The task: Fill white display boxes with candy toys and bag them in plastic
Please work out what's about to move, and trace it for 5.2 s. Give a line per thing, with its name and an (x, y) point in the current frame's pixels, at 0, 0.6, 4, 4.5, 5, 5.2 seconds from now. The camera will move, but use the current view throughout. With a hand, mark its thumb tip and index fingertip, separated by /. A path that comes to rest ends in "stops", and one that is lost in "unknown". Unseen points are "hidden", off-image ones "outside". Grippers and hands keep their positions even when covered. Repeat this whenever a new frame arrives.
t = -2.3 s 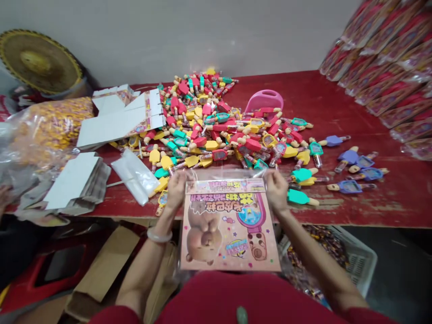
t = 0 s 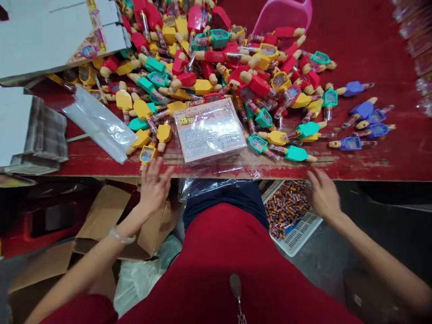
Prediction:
pink printed display box: (210, 131) (213, 157) hidden hidden hidden hidden
clear plastic bag: (214, 151) (215, 169) hidden hidden hidden hidden
white cardboard display box: (57, 38) (57, 38) (57, 38) (34, 30) hidden hidden
left hand: (170, 181)/(173, 168) (169, 193)/(177, 193) (109, 76)/(106, 70) (108, 44)/(85, 35) outside (247, 65)/(258, 34)

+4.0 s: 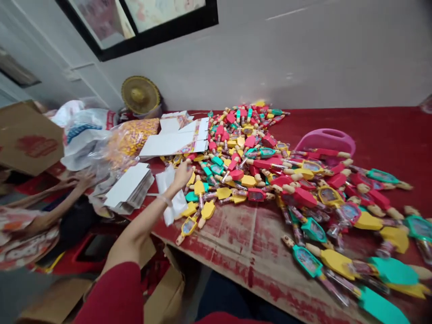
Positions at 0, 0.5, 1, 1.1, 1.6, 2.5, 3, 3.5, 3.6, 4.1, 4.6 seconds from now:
white cardboard display box: (175, 141) (171, 141) (262, 92) (289, 187) (246, 264) (254, 241) (264, 227) (261, 241) (262, 238) (264, 237) (219, 191)
left hand: (193, 166)/(193, 162) (199, 147)/(190, 143) (281, 170)/(287, 170) (293, 230)/(302, 215) (231, 283)/(233, 290) (242, 311)/(257, 283) (230, 227)/(223, 201) (216, 259)/(222, 214) (229, 249)/(219, 213) (233, 241)/(215, 219) (249, 292)/(264, 292)

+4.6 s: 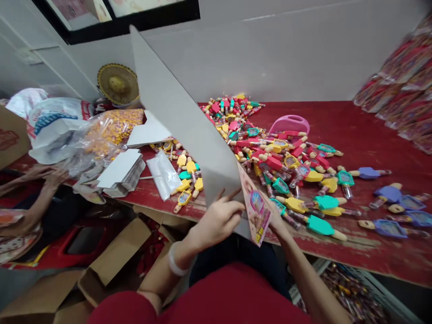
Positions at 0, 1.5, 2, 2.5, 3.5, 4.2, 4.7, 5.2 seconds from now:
white cardboard display box: (209, 153) (233, 148) (229, 141) (229, 141) (227, 139) (220, 145) (239, 140) (259, 138)
pink cardboard insert: (119, 167) (126, 156) (216, 195) (231, 225) (229, 192) (233, 195) (236, 197) (238, 198)
green candy toy: (326, 202) (326, 202) (326, 202) (326, 202) (326, 202) (324, 201) (321, 206) (268, 195)
left hand: (233, 211)/(243, 210) (115, 175)/(114, 171) (208, 218)/(192, 207) unknown
right hand: (256, 200)/(253, 194) (229, 205)/(229, 200) (229, 198)/(230, 193) (252, 196)/(256, 189) (249, 181)/(255, 179) (320, 203)/(321, 198) (334, 213)/(326, 201) unknown

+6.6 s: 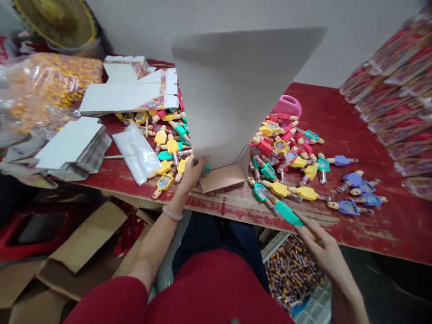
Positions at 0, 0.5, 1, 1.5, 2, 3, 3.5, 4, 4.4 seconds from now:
white cardboard display box: (226, 108) (236, 112) (229, 109) (234, 108) (225, 109) (227, 111) (223, 115) (218, 118) (225, 113)
green candy toy: (288, 213) (206, 178) (204, 176) (206, 175) (206, 175) hidden hidden hidden hidden
green candy toy: (261, 192) (261, 192) (255, 190) (218, 183) (210, 180) stops
yellow candy toy: (279, 190) (279, 190) (279, 190) (279, 190) (275, 187) (222, 163) (216, 165) (216, 161) (216, 161)
yellow candy toy: (307, 193) (307, 193) (307, 193) (307, 193) (307, 193) (307, 193) (307, 193) (302, 194) (244, 181)
right hand: (289, 223)/(284, 208) (208, 182)/(207, 179) (257, 197)/(264, 188) (207, 185)/(218, 183) (272, 190)/(271, 182) (228, 170)/(226, 167) (214, 170)/(215, 165) (301, 197)/(305, 187) (252, 188)/(246, 178)

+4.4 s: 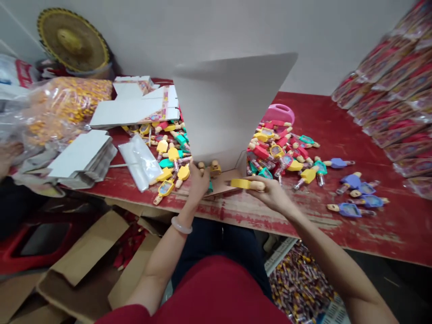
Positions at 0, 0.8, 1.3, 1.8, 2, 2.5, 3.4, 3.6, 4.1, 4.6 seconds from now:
white cardboard display box: (221, 121) (210, 121) (219, 120) (220, 120) (219, 119) (219, 120) (218, 121) (221, 126) (221, 125) (220, 121)
yellow candy toy: (240, 184) (217, 170) stops
yellow candy toy: (308, 176) (307, 173) (251, 180) (218, 184) (218, 178) stops
red candy toy: hidden hidden hidden hidden hidden (268, 151) (230, 163) stops
red candy toy: hidden hidden hidden hidden hidden hidden hidden (286, 157) (279, 165) (238, 165)
right hand: (249, 191)/(243, 181) (310, 157)/(318, 160) (257, 184)/(254, 177) (228, 186)/(223, 185) (233, 181)/(233, 181) (266, 151)/(268, 146) (231, 168)/(227, 166) (285, 145)/(281, 148) (285, 160)/(286, 158) (249, 168)/(242, 168)

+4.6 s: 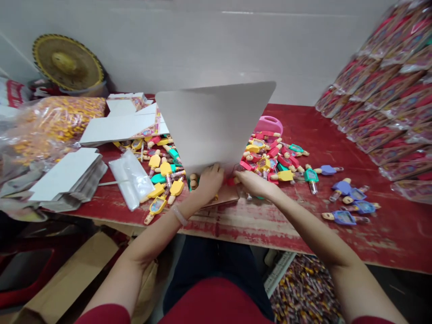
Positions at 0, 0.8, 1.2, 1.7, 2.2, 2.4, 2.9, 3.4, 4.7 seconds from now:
red candy toy: hidden hidden (248, 167) (251, 181) (222, 186) stops
red candy toy: hidden hidden hidden hidden hidden hidden (273, 190) (254, 189) (237, 184)
left hand: (220, 175)/(221, 175) (194, 177)/(179, 166) (196, 176)/(189, 168) stops
right hand: (242, 183)/(235, 183) (238, 179)/(235, 177) (247, 163)/(248, 161) (250, 182)/(252, 181) (229, 190)/(226, 189) (254, 181)/(257, 183) (272, 187)/(279, 188) (255, 195)/(252, 188) unknown

